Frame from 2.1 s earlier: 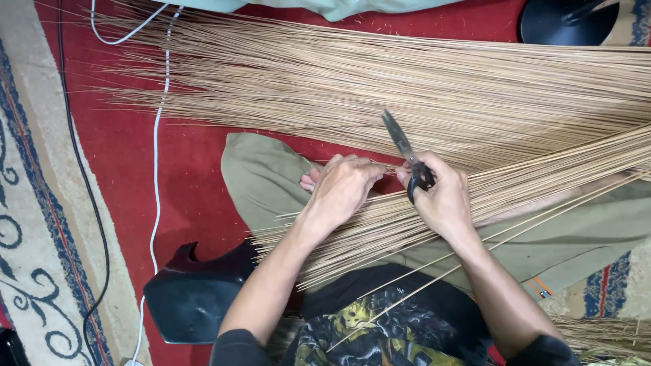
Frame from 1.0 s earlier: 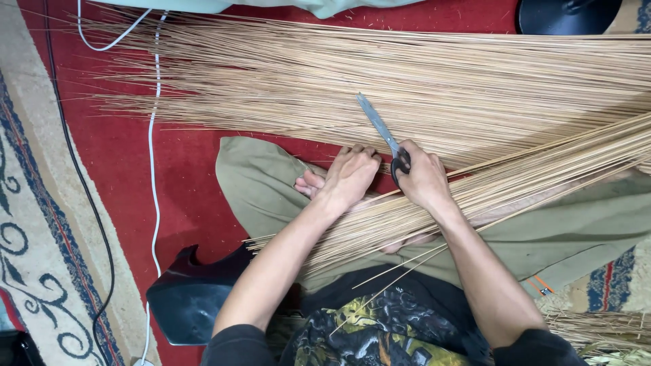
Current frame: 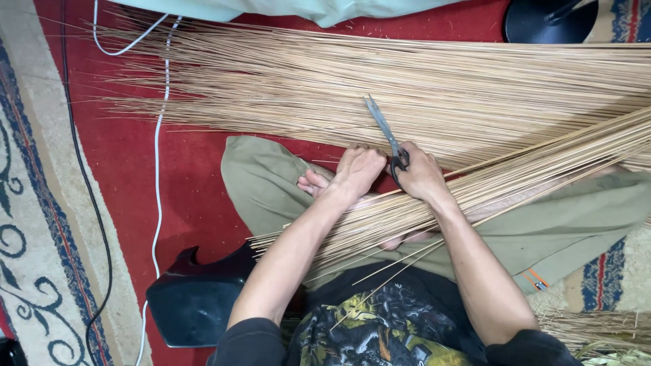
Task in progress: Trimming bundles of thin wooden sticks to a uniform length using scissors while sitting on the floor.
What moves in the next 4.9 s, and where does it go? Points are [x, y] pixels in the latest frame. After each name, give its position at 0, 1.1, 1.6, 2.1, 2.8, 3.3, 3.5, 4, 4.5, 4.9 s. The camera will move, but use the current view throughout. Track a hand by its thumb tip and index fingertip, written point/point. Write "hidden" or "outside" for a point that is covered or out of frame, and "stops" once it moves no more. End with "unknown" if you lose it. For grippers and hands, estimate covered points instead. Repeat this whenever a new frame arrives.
black-handled scissors: [393, 143] [392, 166] [366, 153] [327, 183] [303, 230] [278, 276] [265, 292] [272, 259] [266, 247] [270, 246]
bundle of long thin wooden sticks: [473, 190] [453, 192] [417, 200] [405, 211] [390, 209] [386, 212] [386, 214] [395, 211] [388, 209] [387, 211]
left hand: [375, 166]/[380, 164] [372, 241]/[375, 209] [326, 274]/[305, 209] [246, 225]/[245, 208] [244, 220]/[250, 213] [240, 216]/[243, 211] [237, 216]/[239, 211] [244, 211]/[247, 208] stops
right hand: [395, 171]/[395, 157] [393, 197]/[398, 178] [354, 186]/[362, 161] [331, 201]/[309, 179] [308, 258]/[297, 226] [277, 302]/[278, 275] [265, 312]/[265, 302] [263, 273]/[274, 263] [254, 256]/[267, 248] [260, 257]/[270, 249]

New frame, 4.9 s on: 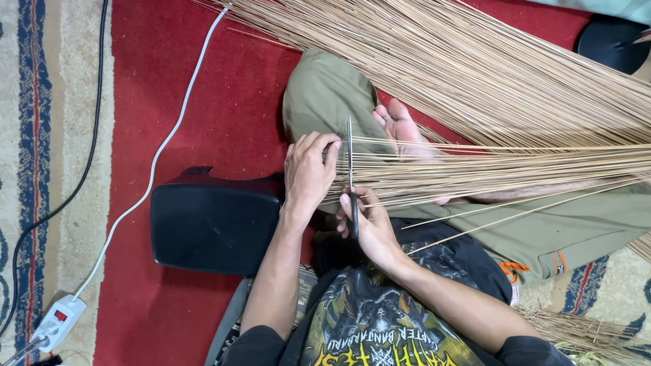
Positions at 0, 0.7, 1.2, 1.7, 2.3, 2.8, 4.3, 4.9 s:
black-handled scissors: [352, 188] [353, 191] [352, 197] [355, 194] [357, 193] [357, 196] [407, 180] [502, 139]
bundle of long thin wooden sticks: [488, 173] [487, 173] [487, 172] [486, 173] [484, 170] [483, 171] [493, 176] [531, 181]
left hand: [338, 143]/[339, 142] [339, 146]/[341, 144] [339, 148]/[341, 147] [340, 148]/[341, 147] [348, 147]/[348, 144] [348, 152]/[347, 152] [374, 160]/[385, 153] [485, 156]/[499, 137]
right hand: [345, 196]/[344, 193] [348, 200]/[347, 198] [345, 204]/[360, 221] [346, 201]/[367, 230] [349, 203]/[370, 229] [351, 205]/[370, 229] [394, 199]/[411, 193] [480, 159]/[501, 146]

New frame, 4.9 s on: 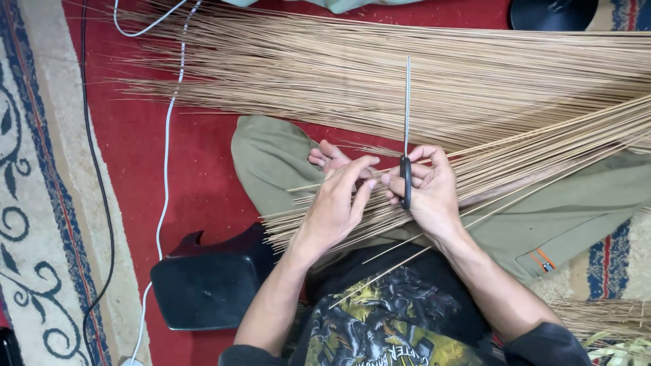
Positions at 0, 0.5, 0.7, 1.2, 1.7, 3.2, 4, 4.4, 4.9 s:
black-handled scissors: [406, 150] [417, 127] [413, 135] [414, 131] [401, 137] [409, 132] [372, 126] [316, 148] [325, 154]
bundle of long thin wooden sticks: [478, 173] [478, 173] [478, 173] [478, 173] [478, 173] [478, 173] [449, 179] [418, 189] [415, 179]
bunch of short stick offcuts: [378, 175] [399, 150] [398, 151] [396, 153] hidden hidden hidden hidden hidden
left hand: [372, 181]/[379, 159] [386, 156]/[387, 157] [383, 159]/[383, 161] [380, 159]/[380, 152] [385, 166]/[387, 154] [388, 154]/[383, 159] [291, 186]/[293, 182] [265, 209]/[269, 199] [267, 200]/[274, 196]
right hand: [385, 178]/[412, 156] [414, 153]/[428, 130] [415, 160]/[422, 140] [418, 159]/[424, 139] [409, 164]/[411, 131] [410, 158]/[413, 132] [370, 157]/[375, 127] [327, 178]/[321, 145] [332, 179]/[328, 151]

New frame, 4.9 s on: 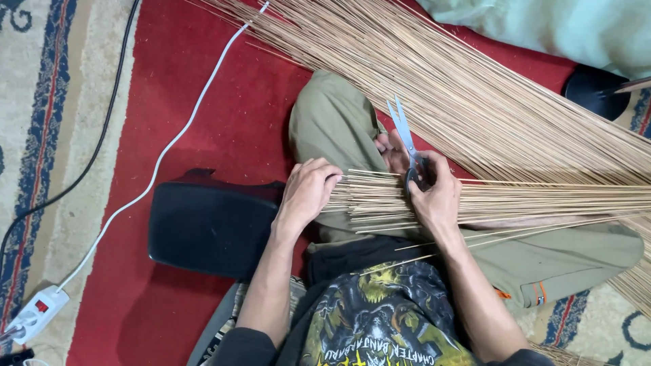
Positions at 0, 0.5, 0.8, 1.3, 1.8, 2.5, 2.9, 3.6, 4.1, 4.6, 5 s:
black-handled scissors: [412, 155] [415, 172] [355, 254] [366, 246] [362, 236] [364, 221] [364, 221] [362, 224] [367, 238] [370, 244] [370, 239]
left hand: [337, 178]/[343, 176] [340, 179]/[346, 178] [340, 178]/[343, 175] [343, 178]/[345, 177] [344, 174]/[346, 173] [344, 177]/[346, 175] [344, 177]/[346, 176] [351, 178]/[352, 177] [356, 192]/[358, 191] [359, 203]/[360, 202] [361, 214]/[361, 212]
right hand: [407, 179]/[418, 153] [388, 200]/[411, 167] [356, 279]/[351, 261] [364, 262]/[359, 254] [359, 251]/[356, 245] [361, 230]/[358, 229] [361, 233]/[359, 229] [359, 240]/[356, 232] [365, 259]/[361, 248] [369, 265]/[364, 251] [369, 260]/[363, 247]

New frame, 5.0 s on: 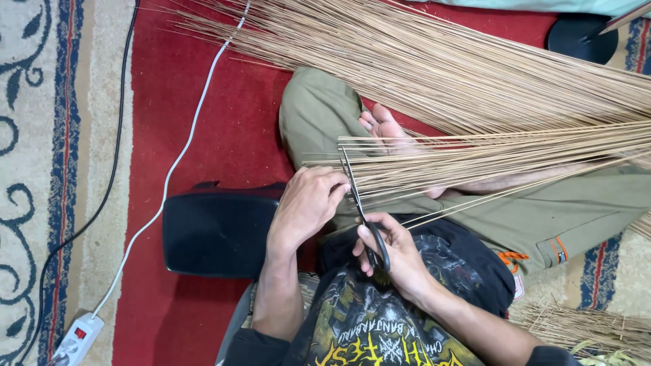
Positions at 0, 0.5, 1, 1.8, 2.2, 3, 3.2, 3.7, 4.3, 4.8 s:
black-handled scissors: [361, 211] [363, 211] [389, 194] [394, 176] [427, 138] [448, 128] [442, 130] [439, 135] [443, 134] [438, 131]
bundle of long thin wooden sticks: [488, 162] [485, 164] [508, 171] [508, 171] [508, 171] [508, 171] [508, 171] [508, 171] [508, 171] [516, 173]
bunch of short stick offcuts: hidden hidden hidden [384, 185] [416, 156] [440, 147] [433, 149] hidden hidden hidden
left hand: [344, 187]/[346, 186] [346, 184]/[349, 188] [356, 177]/[360, 181] [379, 170]/[386, 168] [407, 158]/[415, 157] [423, 147]/[432, 149] [409, 154]/[419, 155] [412, 155]/[417, 149] [415, 151]/[421, 148] [422, 164]/[419, 154]
right hand: [361, 231]/[357, 222] [356, 237]/[356, 225] [379, 219]/[378, 201] [385, 209]/[392, 172] [418, 163]/[435, 136] [454, 151]/[454, 130] [451, 154]/[449, 134] [447, 157]/[446, 137] [449, 158]/[449, 138] [440, 153]/[442, 133]

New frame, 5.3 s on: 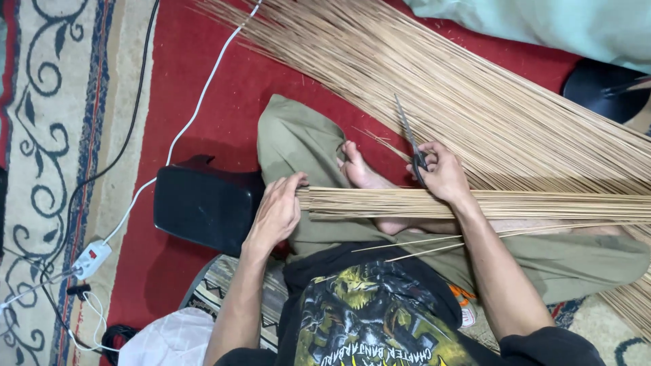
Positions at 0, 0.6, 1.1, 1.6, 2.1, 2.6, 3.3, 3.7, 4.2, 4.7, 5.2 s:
black-handled scissors: [415, 150] [413, 144] [412, 150] [402, 156] [338, 224] [314, 245] [329, 233] [319, 226] [318, 224] [318, 225] [316, 213]
bundle of long thin wooden sticks: [478, 205] [459, 185] [457, 190] [450, 199] [430, 197] [419, 195] [425, 191] [430, 189] [431, 192] [429, 188] [436, 190]
left hand: [293, 200]/[307, 179] [315, 185]/[322, 183] [319, 188]/[326, 186] [316, 184]/[323, 183] [313, 179]/[320, 178] [306, 174]/[310, 171] [307, 174]/[311, 172] stops
right hand: [411, 174]/[419, 153] [400, 163]/[416, 147] [401, 166]/[416, 150] [389, 171]/[407, 154] [321, 248]/[336, 224] [308, 264]/[311, 255] [320, 257]/[325, 239] [314, 239]/[319, 235] [313, 235]/[316, 236] [312, 239]/[317, 238] [309, 222]/[316, 223]

